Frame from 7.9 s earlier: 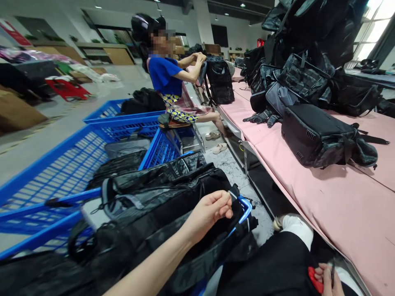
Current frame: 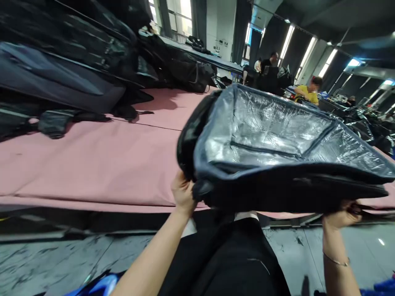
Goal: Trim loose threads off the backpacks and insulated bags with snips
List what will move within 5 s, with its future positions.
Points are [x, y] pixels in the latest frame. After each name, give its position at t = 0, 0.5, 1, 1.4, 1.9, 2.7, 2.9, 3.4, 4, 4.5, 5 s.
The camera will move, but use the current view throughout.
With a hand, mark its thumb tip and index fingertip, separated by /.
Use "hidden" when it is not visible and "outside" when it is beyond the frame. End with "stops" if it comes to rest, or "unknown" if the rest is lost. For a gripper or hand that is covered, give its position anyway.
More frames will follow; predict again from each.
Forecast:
black insulated bag with silver lining: [281, 152] [237, 191] [239, 186] [226, 194] [215, 192] [216, 191] [216, 191] [221, 190] stops
red-handled thread snips: [353, 209] [293, 254] [281, 245] [271, 238] [261, 237] [256, 233] [253, 239] [257, 249] [265, 246] [254, 235] [251, 235]
right hand: [343, 199]/[347, 208] [293, 237]/[296, 245] unknown

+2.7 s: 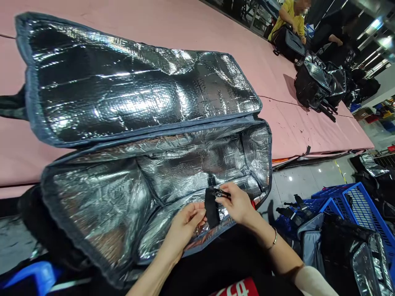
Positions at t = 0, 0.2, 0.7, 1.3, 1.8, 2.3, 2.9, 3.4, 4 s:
black insulated bag with silver lining: [154, 156] [156, 157] [162, 155] [161, 156] [163, 155] [162, 156] [162, 156] [162, 156] [159, 151]
red-handled thread snips: [222, 194] [219, 199] [222, 211] [231, 209] [219, 197] [216, 197] [222, 199] [225, 201] [232, 234]
left hand: [210, 210]/[208, 208] [210, 213]/[208, 207] [209, 213]/[203, 205] [204, 206]/[200, 200] [199, 203]/[196, 207] [202, 203]/[198, 213] [200, 207]/[199, 202] [198, 208]/[201, 203] [206, 209]/[206, 206]
right hand: [218, 199]/[219, 191] [209, 205]/[213, 197] [212, 218]/[216, 216] [218, 221]/[220, 214] [217, 201]/[213, 194] [216, 198]/[210, 197] [221, 203]/[217, 198] [221, 203]/[218, 202] [221, 256]/[211, 238]

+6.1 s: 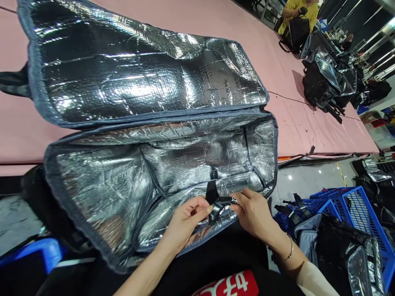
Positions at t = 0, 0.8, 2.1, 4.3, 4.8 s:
black insulated bag with silver lining: [157, 141] [157, 142] [158, 142] [154, 133] [154, 134]
red-handled thread snips: [230, 201] [227, 197] [232, 200] [221, 188] [277, 173]
right hand: [230, 205]/[231, 200] [226, 201]/[224, 195] [230, 203]/[231, 200] [216, 192]/[216, 188] [271, 172]/[272, 168]

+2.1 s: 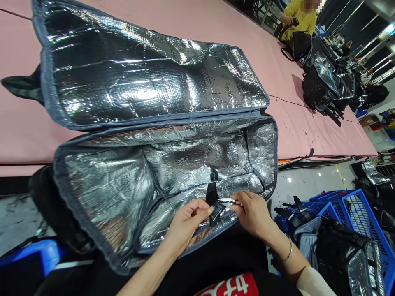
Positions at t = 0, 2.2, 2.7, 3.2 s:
black insulated bag with silver lining: [160, 144] [157, 136] stops
red-handled thread snips: [232, 201] [222, 190] [277, 175] [275, 185]
right hand: [230, 205]/[232, 201] [216, 194]/[216, 189] [271, 174]/[272, 170] [269, 184]/[268, 184]

